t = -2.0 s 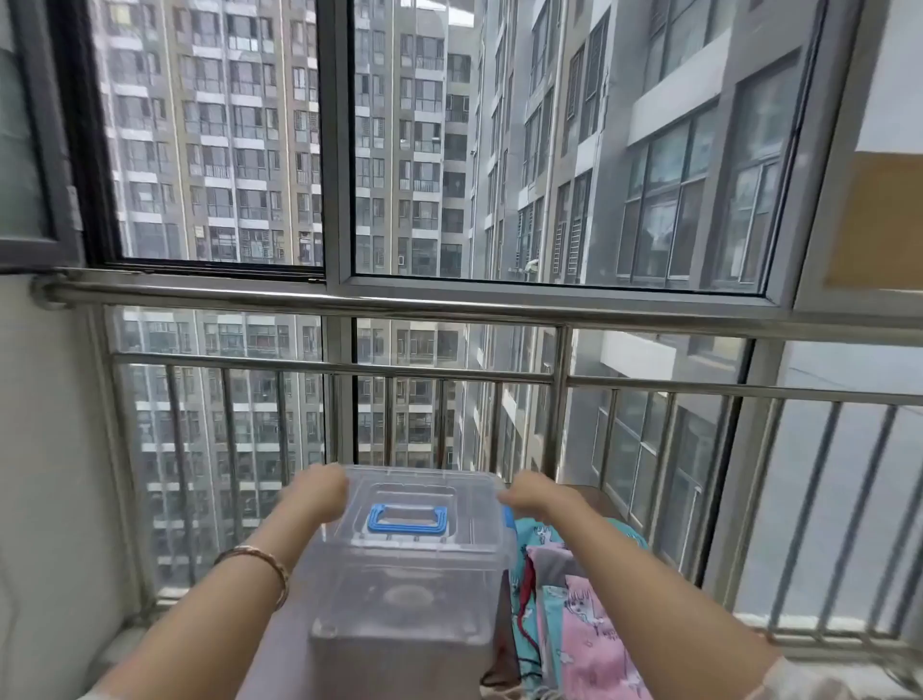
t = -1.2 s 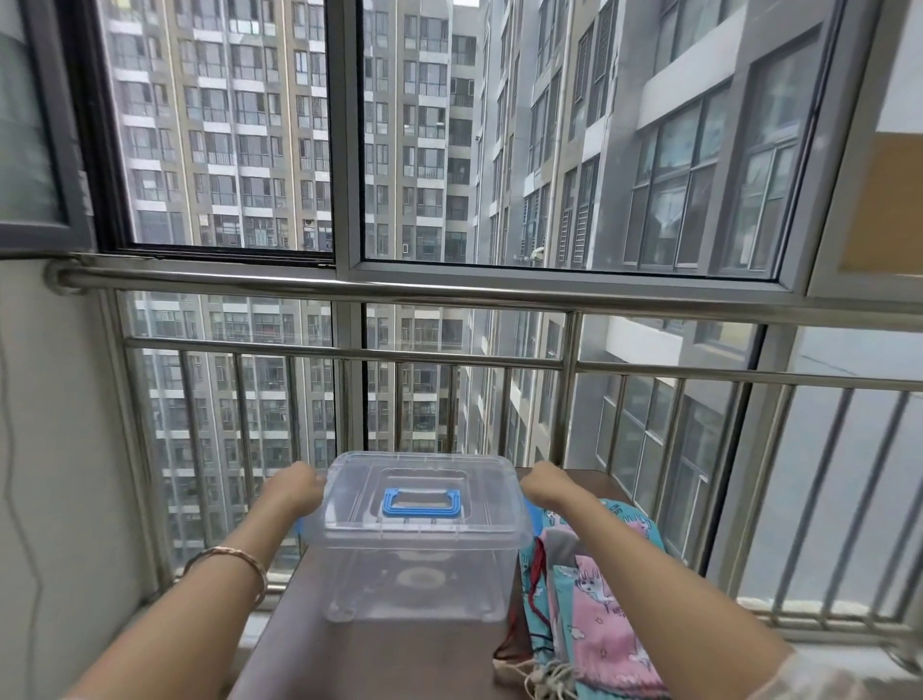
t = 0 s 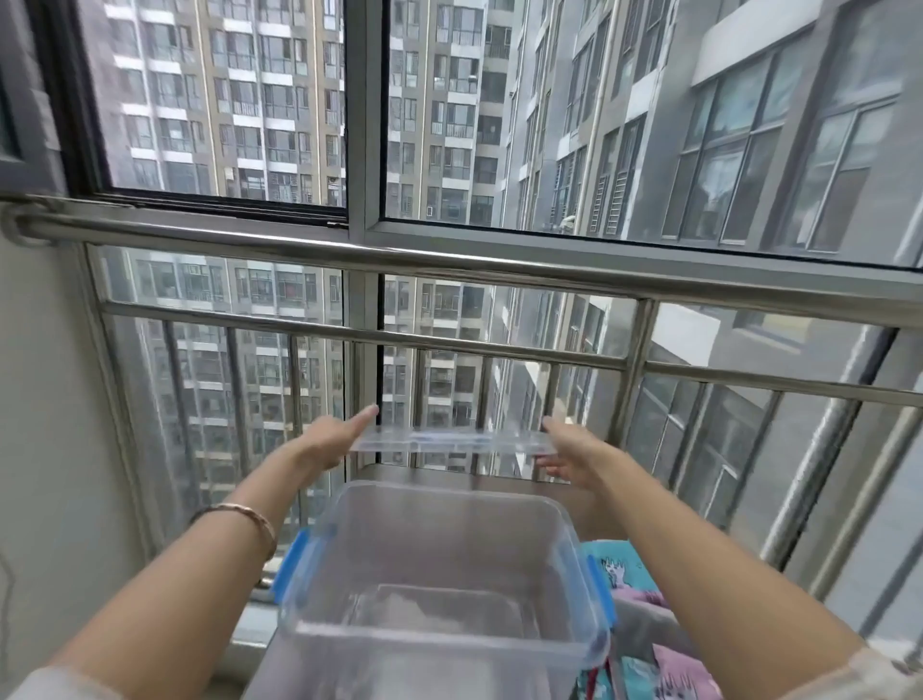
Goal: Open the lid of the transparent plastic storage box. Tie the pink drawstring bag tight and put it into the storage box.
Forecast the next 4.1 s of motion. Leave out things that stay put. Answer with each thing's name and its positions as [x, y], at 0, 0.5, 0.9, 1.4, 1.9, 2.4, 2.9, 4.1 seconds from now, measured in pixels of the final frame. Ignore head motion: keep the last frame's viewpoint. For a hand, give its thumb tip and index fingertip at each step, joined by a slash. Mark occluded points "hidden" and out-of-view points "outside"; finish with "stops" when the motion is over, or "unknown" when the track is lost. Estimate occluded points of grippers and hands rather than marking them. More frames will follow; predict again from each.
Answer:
clear plastic lid with blue handle: [450, 440] [441, 500] [445, 514] stops
pink unicorn drawstring bag: [688, 677] [688, 677] [688, 677] [688, 677] [688, 677] [680, 616] [517, 689] outside
left hand: [382, 406]/[360, 431] [377, 454]/[355, 483] [359, 432]/[360, 449] [490, 460]/[501, 470] outside outside [526, 636]/[525, 670] [496, 631]/[504, 620]
right hand: [543, 422]/[540, 441] [515, 488]/[521, 508] [545, 458]/[538, 468] [600, 500]/[591, 512] outside outside [641, 658]/[649, 699] [508, 691]/outside

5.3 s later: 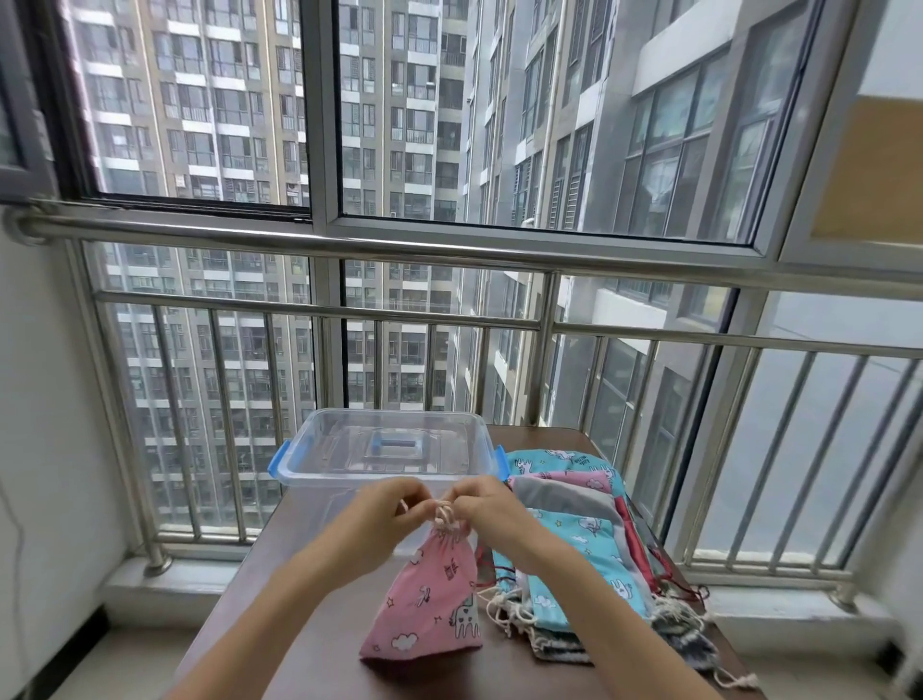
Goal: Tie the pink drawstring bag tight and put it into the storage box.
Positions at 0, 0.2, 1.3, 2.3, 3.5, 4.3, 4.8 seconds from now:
pink unicorn drawstring bag: [430, 595] [430, 599] [451, 602] [450, 598] [434, 605] stops
left hand: [440, 504]/[435, 522] [440, 495]/[435, 515] [444, 476]/[441, 484] [459, 523]/[464, 520] [451, 502]/[451, 522] [441, 515]/[445, 520] [448, 512]/[443, 516]
right hand: [443, 520]/[441, 529] [432, 526]/[434, 523] [448, 532]/[440, 546] [449, 510]/[453, 498] [455, 530]/[442, 522] [466, 511]/[467, 519] [444, 511]/[464, 544]

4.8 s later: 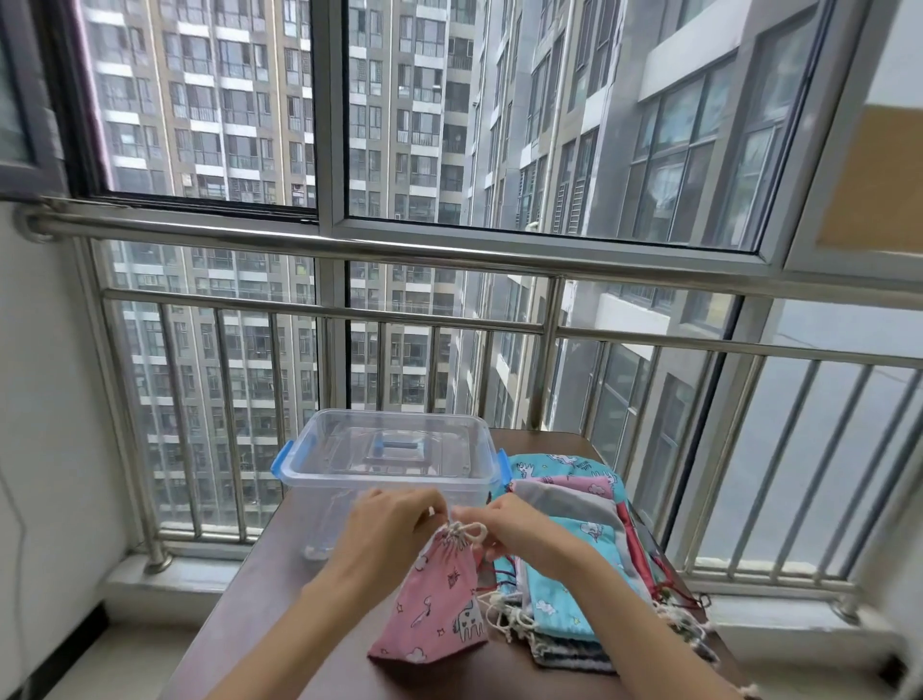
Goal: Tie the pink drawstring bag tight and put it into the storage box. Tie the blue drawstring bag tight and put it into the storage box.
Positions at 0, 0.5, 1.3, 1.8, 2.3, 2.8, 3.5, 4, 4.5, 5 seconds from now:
pink unicorn drawstring bag: [436, 602] [435, 603] [434, 605] [433, 601] [433, 603] [435, 599] [445, 416] [412, 508] [419, 518] [431, 535]
left hand: [450, 513]/[445, 517] [445, 517]/[453, 501] [446, 532]/[436, 508] [452, 524]/[447, 525] [441, 513]/[443, 529] [438, 523]/[433, 535] [415, 435]/[422, 417] [395, 482]/[375, 481] unknown
right hand: [445, 512]/[465, 545] [446, 531]/[445, 541] [447, 531]/[442, 537] [438, 524]/[435, 534] [443, 515]/[455, 516] [482, 512]/[489, 522] [472, 378]/[465, 368] [452, 478]/[457, 488] [432, 481]/[442, 488] [550, 471]/[549, 482]

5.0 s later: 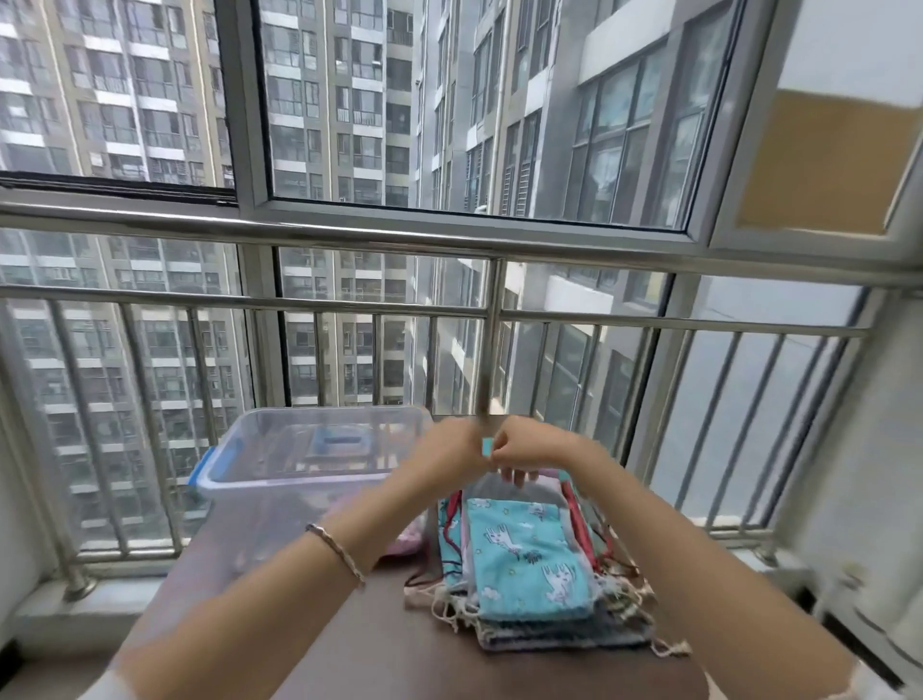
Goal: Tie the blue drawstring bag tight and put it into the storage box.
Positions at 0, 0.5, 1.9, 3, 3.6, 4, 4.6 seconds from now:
blue unicorn drawstring bag: [525, 557] [533, 576] [379, 621] [376, 636] [368, 636] [363, 609] [370, 611]
left hand: [482, 460]/[470, 468] [487, 587]/[484, 579] [388, 442]/[393, 468] [380, 509]/[380, 541] [392, 511]/[380, 517] [387, 506]/[385, 529] [350, 519]/[347, 532]
right hand: [496, 465]/[496, 475] [583, 579]/[581, 582] [358, 508]/[346, 530] [386, 522]/[399, 504] [390, 522]/[389, 539] [392, 516]/[402, 501] [406, 530]/[424, 539]

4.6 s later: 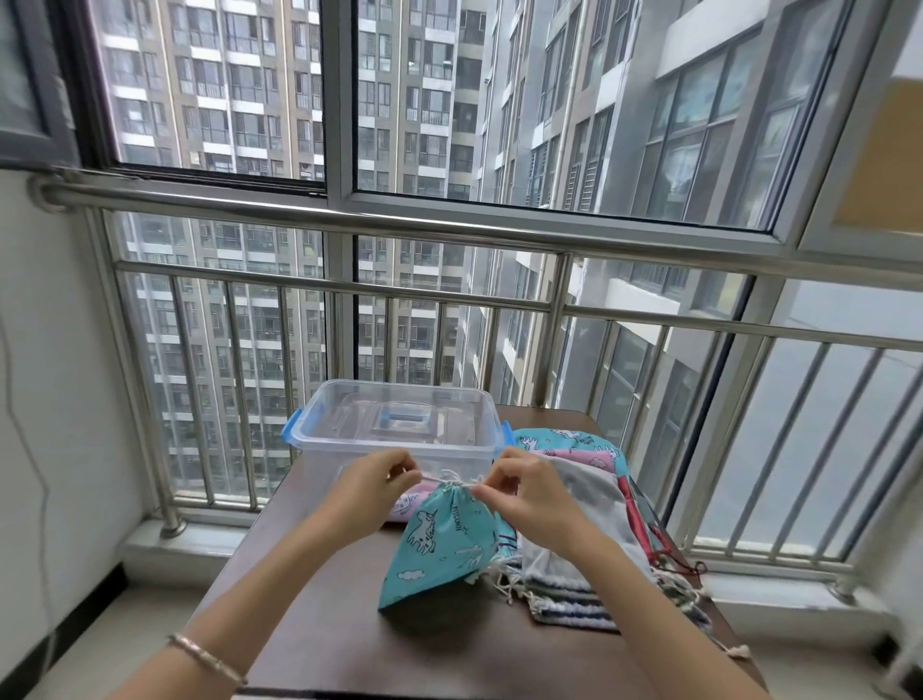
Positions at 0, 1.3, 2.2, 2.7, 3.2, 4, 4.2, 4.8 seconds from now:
blue unicorn drawstring bag: [443, 543] [450, 561] [439, 551] [438, 546] [437, 489] [423, 466] [418, 481] [418, 481]
left hand: [419, 474]/[417, 485] [458, 496]/[449, 475] [457, 481]/[444, 505] [434, 496]/[433, 512] [415, 471]/[428, 501] [391, 487]/[378, 485] unknown
right hand: [469, 489]/[484, 499] [454, 504]/[448, 500] [449, 489]/[444, 499] [474, 484]/[481, 493] [466, 437]/[466, 435] [464, 447]/[467, 452] [445, 453]/[452, 460] [479, 388]/[481, 398]

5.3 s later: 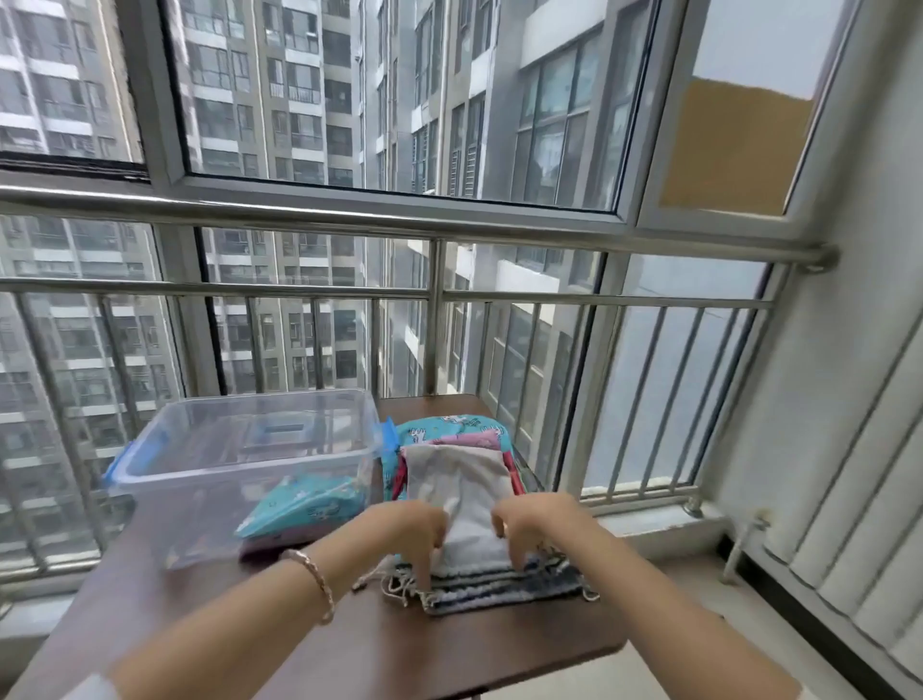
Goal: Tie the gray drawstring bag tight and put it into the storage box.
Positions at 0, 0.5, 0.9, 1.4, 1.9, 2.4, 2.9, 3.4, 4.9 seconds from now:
gray drawstring bag: [464, 509] [469, 485] [476, 440] [321, 536] [313, 553] [311, 557] [319, 551] [313, 545] [307, 557]
left hand: [424, 591]/[430, 546] [441, 514]/[436, 527] [403, 367]/[402, 399] [198, 451]/[205, 485] [264, 380]/[278, 395] [328, 377]/[327, 394] [335, 426]/[327, 461] [327, 420]/[327, 445] [331, 410]/[337, 411]
right hand: [522, 569]/[512, 539] [525, 475]/[513, 478] [531, 347]/[511, 349] [387, 435]/[423, 461] [363, 383]/[331, 377] [298, 426]/[290, 449] [330, 424]/[345, 398] [340, 433]/[323, 446] [311, 424]/[305, 461]

